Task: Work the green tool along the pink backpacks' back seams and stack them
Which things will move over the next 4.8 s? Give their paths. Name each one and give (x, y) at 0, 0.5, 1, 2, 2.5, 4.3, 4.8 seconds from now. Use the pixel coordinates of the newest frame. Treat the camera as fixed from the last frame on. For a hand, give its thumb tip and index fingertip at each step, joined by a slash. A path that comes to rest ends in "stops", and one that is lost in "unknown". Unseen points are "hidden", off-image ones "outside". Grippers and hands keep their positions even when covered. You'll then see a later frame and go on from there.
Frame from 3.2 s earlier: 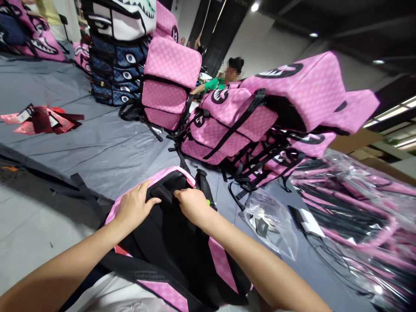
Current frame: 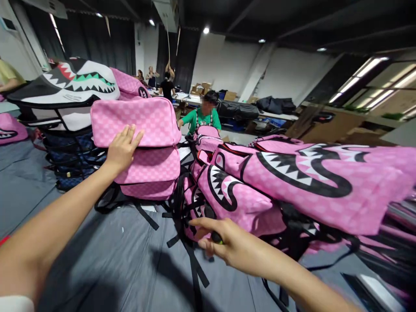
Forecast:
pink checkered shark backpack: (135, 121) (146, 126) (161, 127) (191, 128) (196, 141) (309, 176) (309, 176)
small green tool: (218, 238) (229, 257) hidden hidden hidden hidden hidden
bunch of red tags: (1, 270) (1, 270) (1, 270) (1, 270) (1, 270) (3, 273) (62, 285)
left hand: (131, 147)/(143, 132) (144, 155)/(152, 144) (150, 160)/(152, 145) (145, 174)/(142, 155) (124, 215)/(122, 196) (2, 295)/(5, 283) unknown
right hand: (200, 241)/(185, 225) (212, 254)/(198, 234) unknown

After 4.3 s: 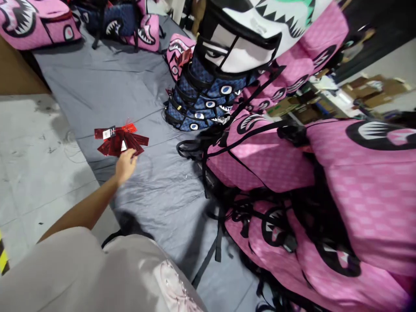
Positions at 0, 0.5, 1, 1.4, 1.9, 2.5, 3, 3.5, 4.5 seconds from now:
bunch of red tags: (122, 141) (155, 194) (193, 255) (228, 311) outside outside outside outside outside

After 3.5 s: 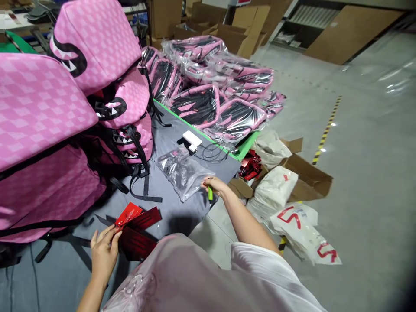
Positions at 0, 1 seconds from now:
bunch of red tags: (136, 231) (173, 211)
left hand: (119, 234)/(120, 230) (159, 212)/(163, 210)
right hand: (202, 178)/(202, 181) (159, 219)/(157, 206)

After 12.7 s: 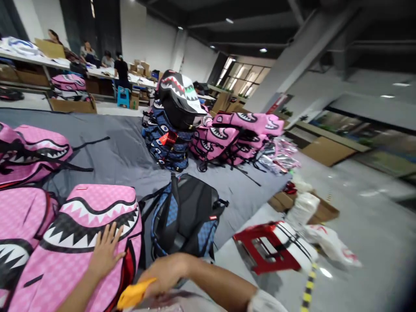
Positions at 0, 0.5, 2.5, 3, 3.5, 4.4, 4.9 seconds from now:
orange air blow gun: (135, 294) (229, 247) (264, 226) (256, 215) (246, 280) (232, 274) (242, 274)
blue checkered shark backpack: (184, 218) (180, 218) (188, 220) (188, 213) (192, 213) (195, 215) (198, 209)
left hand: (124, 250)/(123, 229) (181, 232)/(169, 214) (215, 230)/(209, 227) (225, 237)/(218, 227) (177, 227)/(182, 229) (175, 221)/(190, 226) (182, 215)/(195, 218)
right hand: (151, 274)/(151, 276) (237, 248)/(227, 259) (268, 230)/(274, 239) (262, 224)/(266, 230) (254, 290)/(255, 291) (237, 285)/(238, 286) (248, 287)/(249, 289)

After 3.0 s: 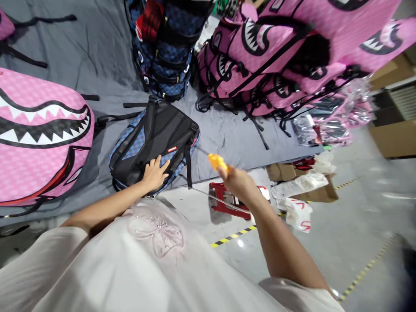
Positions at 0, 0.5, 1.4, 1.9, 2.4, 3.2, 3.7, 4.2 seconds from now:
orange air blow gun: (217, 162) (174, 209) (167, 202) (175, 204) (160, 207) (170, 201) (165, 204) (175, 222)
blue checkered shark backpack: (155, 146) (160, 146) (158, 149) (164, 143) (166, 140) (174, 137) (147, 134) (147, 135)
left hand: (172, 174)/(172, 164) (121, 151)/(128, 154) (117, 144)/(136, 154) (127, 140)/(147, 148) (140, 143)/(147, 149) (165, 162)/(174, 148) unknown
right hand: (216, 173)/(219, 180) (174, 217)/(178, 217) (165, 209)/(168, 210) (173, 213)/(175, 215) (158, 215)/(161, 215) (168, 206)/(167, 208) (164, 209)/(164, 210) (174, 227)/(169, 231)

